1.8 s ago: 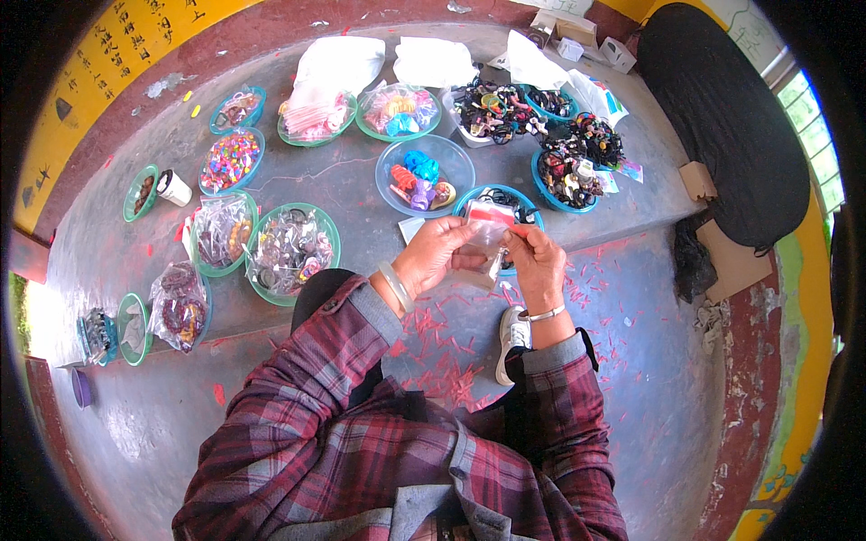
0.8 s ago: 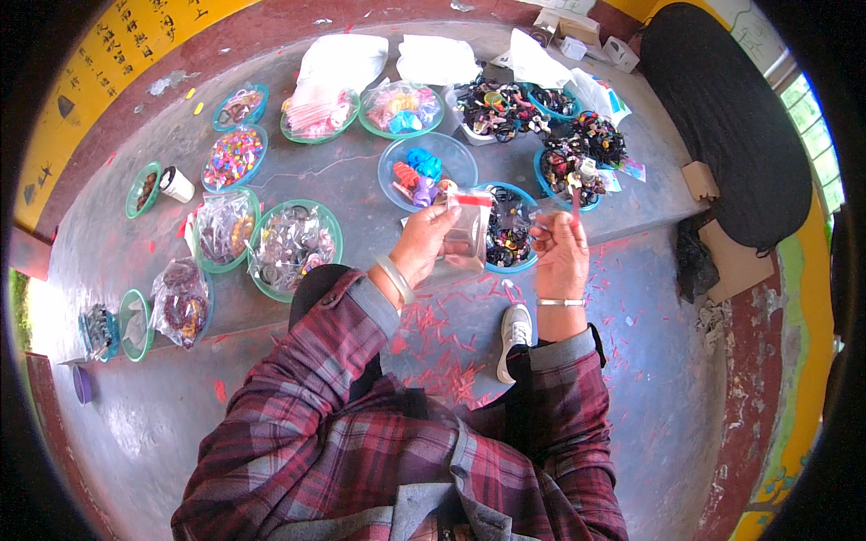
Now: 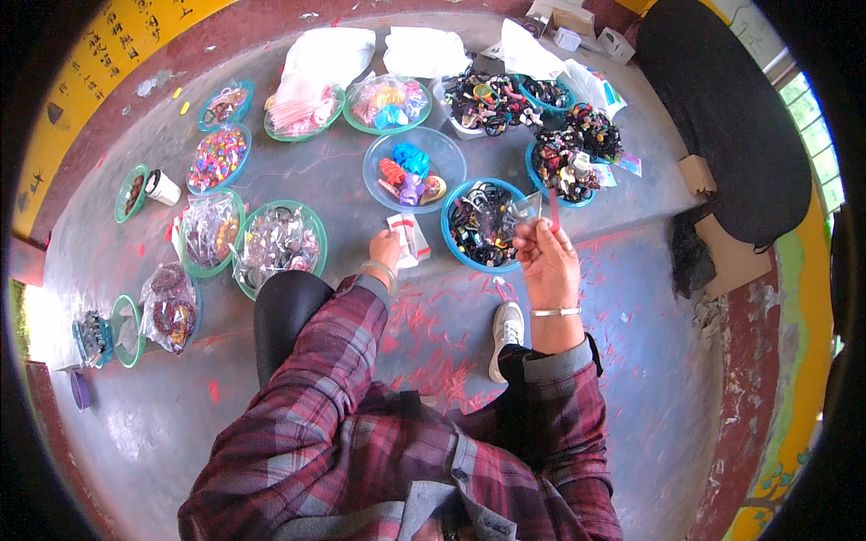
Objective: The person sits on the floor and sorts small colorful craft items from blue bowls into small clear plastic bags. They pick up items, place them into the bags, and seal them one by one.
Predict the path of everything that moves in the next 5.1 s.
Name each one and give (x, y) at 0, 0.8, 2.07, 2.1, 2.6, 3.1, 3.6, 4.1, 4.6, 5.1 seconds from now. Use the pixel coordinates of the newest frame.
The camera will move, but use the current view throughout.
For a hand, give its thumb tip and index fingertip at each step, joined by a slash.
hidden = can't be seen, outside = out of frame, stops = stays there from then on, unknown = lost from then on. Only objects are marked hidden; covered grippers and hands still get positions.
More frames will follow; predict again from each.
small clear plastic bag with red strip: (533, 211) (479, 227) (488, 215) (488, 215) (496, 217) (493, 217) (487, 218) (471, 219) (478, 223) (486, 222)
left hand: (396, 231)/(399, 232) (466, 225)/(469, 231) (475, 236)/(472, 236) (476, 237)/(472, 236) (484, 241)/(482, 236) (483, 238)/(481, 240) (480, 235)/(482, 236) (481, 228)/(489, 237) (482, 234)/(493, 244) (478, 236)/(483, 238)
right hand: (546, 223)/(539, 224) (489, 242)/(485, 240) (485, 247)/(483, 245) (485, 247)/(483, 245) (486, 248)/(488, 247) (488, 250)/(488, 248) (493, 242)/(492, 241) stops

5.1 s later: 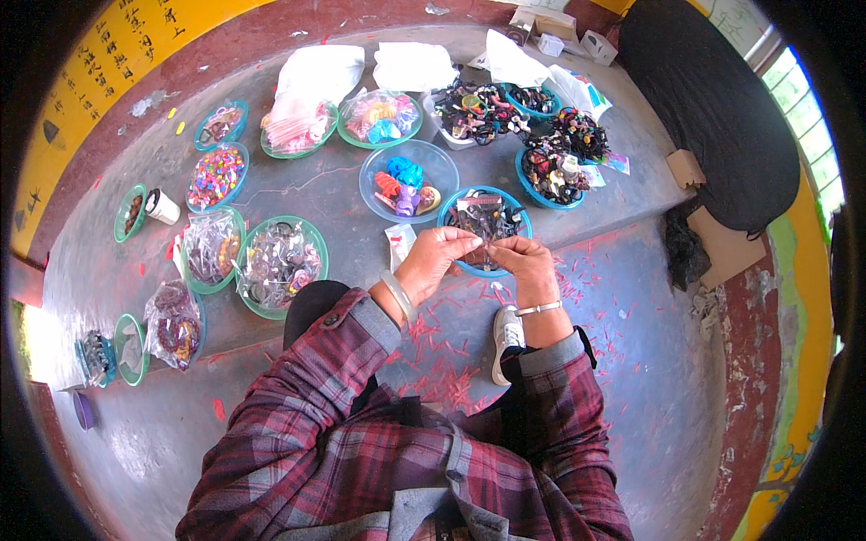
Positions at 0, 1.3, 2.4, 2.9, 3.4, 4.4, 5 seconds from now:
small clear plastic bag with red strip: (482, 227) (474, 231) (491, 257) (509, 248) (487, 266) (492, 253) (489, 254)
left hand: (475, 241)/(479, 243) (470, 236)/(475, 239) (476, 252)/(481, 243) (495, 271)/(499, 246) (486, 268)/(496, 258) (481, 251)/(499, 239) (483, 252)/(496, 247)
right hand: (493, 249)/(494, 246) (490, 246)/(489, 240) (507, 247)/(503, 245) (516, 243)/(515, 241) (502, 261)/(506, 253) (509, 254)/(509, 239) (500, 258)/(502, 249)

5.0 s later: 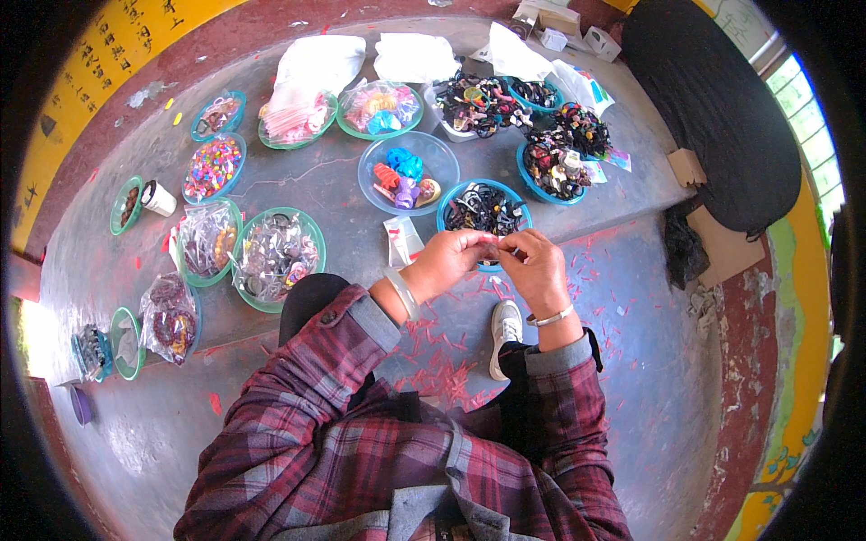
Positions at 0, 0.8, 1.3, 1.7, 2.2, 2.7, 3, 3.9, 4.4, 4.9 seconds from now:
left hand: (484, 247)/(497, 242) (488, 252)/(497, 249) (484, 242)/(488, 246) (481, 240)/(484, 239) (486, 247)/(490, 236) (490, 262)/(502, 247) (490, 261)/(500, 248) (485, 255)/(497, 245) (478, 241)/(482, 232) (474, 236)/(477, 232)
right hand: (501, 253)/(504, 244) (501, 250)/(506, 246) (493, 254)/(492, 251) (489, 258)/(490, 251) (491, 263)/(497, 263) (495, 254)/(493, 246) (496, 251)/(497, 244) (494, 261)/(487, 252) (489, 262)/(476, 251) (489, 257)/(479, 246)

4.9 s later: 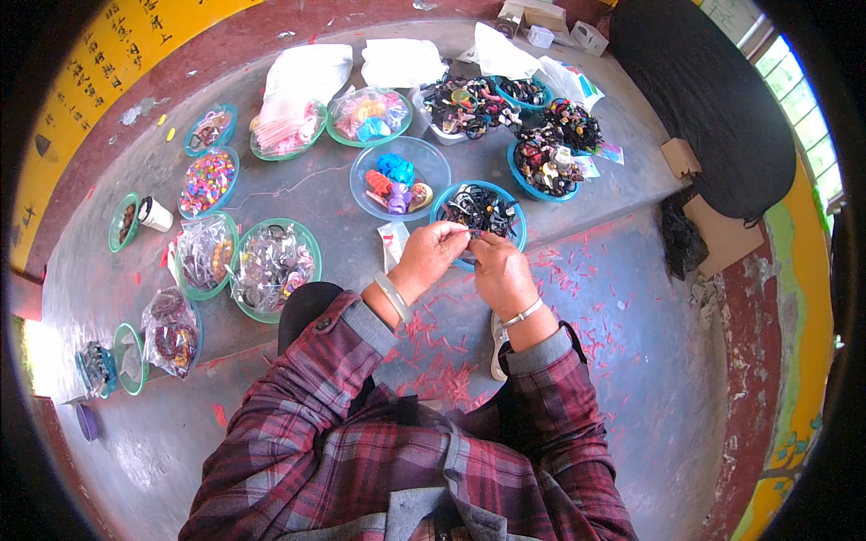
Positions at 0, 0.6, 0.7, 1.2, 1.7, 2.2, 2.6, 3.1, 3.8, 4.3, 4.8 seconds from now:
small clear plastic bag with red strip: (470, 243) (450, 220) (449, 211) (448, 210) (452, 209) (449, 206) (451, 205) (452, 206) (456, 207) (473, 223) (474, 226)
black hair tie with charm: hidden hidden hidden hidden hidden (499, 229) (513, 213) (508, 210) (524, 198) (501, 221) (491, 222)
left hand: (466, 238)/(469, 234) (437, 210)/(439, 214) (439, 203)/(438, 207) (438, 200)/(434, 212) (443, 199)/(440, 211) (441, 197)/(438, 208) (443, 199)/(438, 210) (443, 198)/(439, 210) (446, 198)/(441, 209) (465, 214)/(477, 214) (464, 216)/(479, 216)
right hand: (481, 258)/(471, 248) (509, 210)/(498, 195) (532, 198)/(527, 188) (495, 241)/(496, 243) (481, 243)/(484, 243) (498, 230)/(499, 230) (517, 201)/(518, 198) (513, 206)/(509, 195) (523, 195)/(521, 183) (506, 201)/(505, 193) (493, 211)/(489, 202)

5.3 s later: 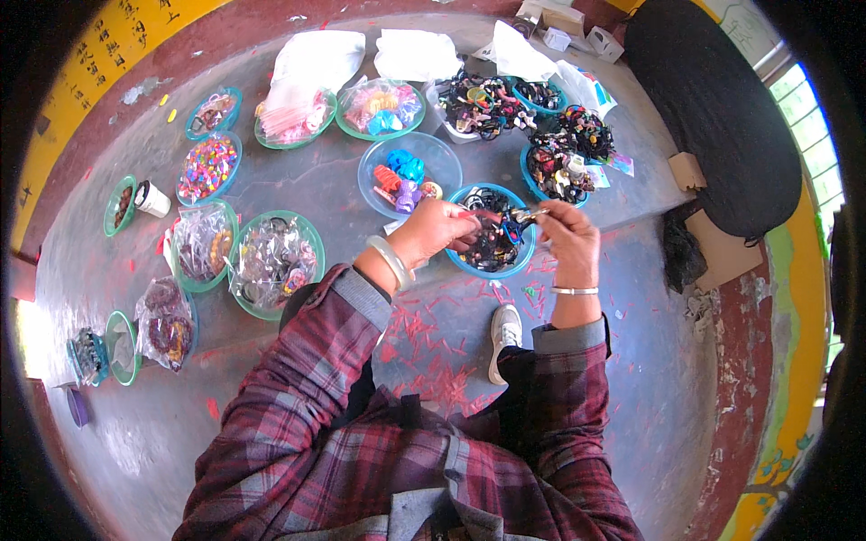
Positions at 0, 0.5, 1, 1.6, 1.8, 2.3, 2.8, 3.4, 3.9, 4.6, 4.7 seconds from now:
small clear plastic bag with red strip: (482, 231) (483, 249) (478, 253) (481, 253) (480, 252) (480, 244) (475, 241) (479, 251) stops
black hair tie with charm: (521, 222) (496, 239) (490, 242) (491, 245) (492, 246) (504, 237) (506, 237) (495, 249) (489, 247) stops
left hand: (477, 225)/(485, 227) (481, 241)/(472, 248) (484, 239)/(486, 249) (489, 258)/(501, 250) (489, 256)/(498, 248) (485, 234)/(497, 230) (481, 222)/(492, 224) (490, 234)/(496, 242) stops
right hand: (540, 218)/(542, 208) (503, 237)/(507, 227) (494, 246)/(494, 232) (499, 247)/(496, 235) (501, 247)/(494, 234) (505, 243)/(505, 215) (504, 243)/(507, 225) (495, 253)/(495, 242) (506, 245)/(500, 227) (503, 241)/(499, 236) (501, 242)/(498, 238)

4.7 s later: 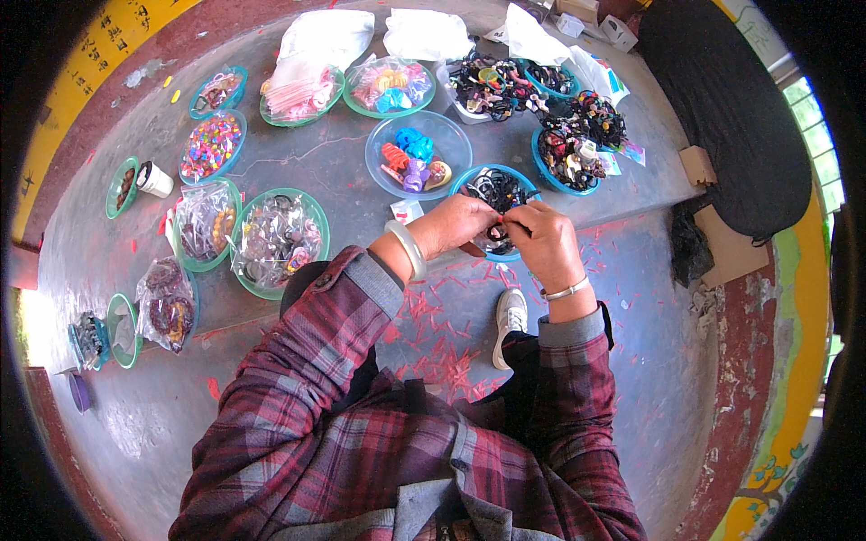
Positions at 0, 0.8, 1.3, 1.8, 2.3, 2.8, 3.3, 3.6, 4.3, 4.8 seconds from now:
small clear plastic bag with red strip: (487, 235) (483, 239) (486, 234) (490, 237) (479, 236) (489, 233) (487, 228) (487, 229) (487, 220) (489, 208)
black hair tie with charm: (498, 233) (494, 239) (502, 232) (496, 236) (481, 235) (492, 234) (490, 229) (490, 232) (488, 224) (489, 212)
left hand: (500, 215)/(503, 229) (495, 209)/(504, 223) (493, 210)/(501, 223) (492, 212)/(498, 226) (489, 207)/(494, 223) (492, 205)/(502, 221) (491, 202)/(502, 214) (492, 203)/(501, 218) (489, 196)/(503, 210) (482, 177)/(503, 191)
right hand: (512, 224)/(509, 219) (504, 246)/(497, 234) (518, 240)/(514, 221) (519, 231)/(519, 230) (496, 229)/(493, 218) (507, 227)/(500, 216) (506, 219)/(504, 212) (506, 227)/(498, 213) (525, 210)/(522, 197) (506, 211)/(502, 206)

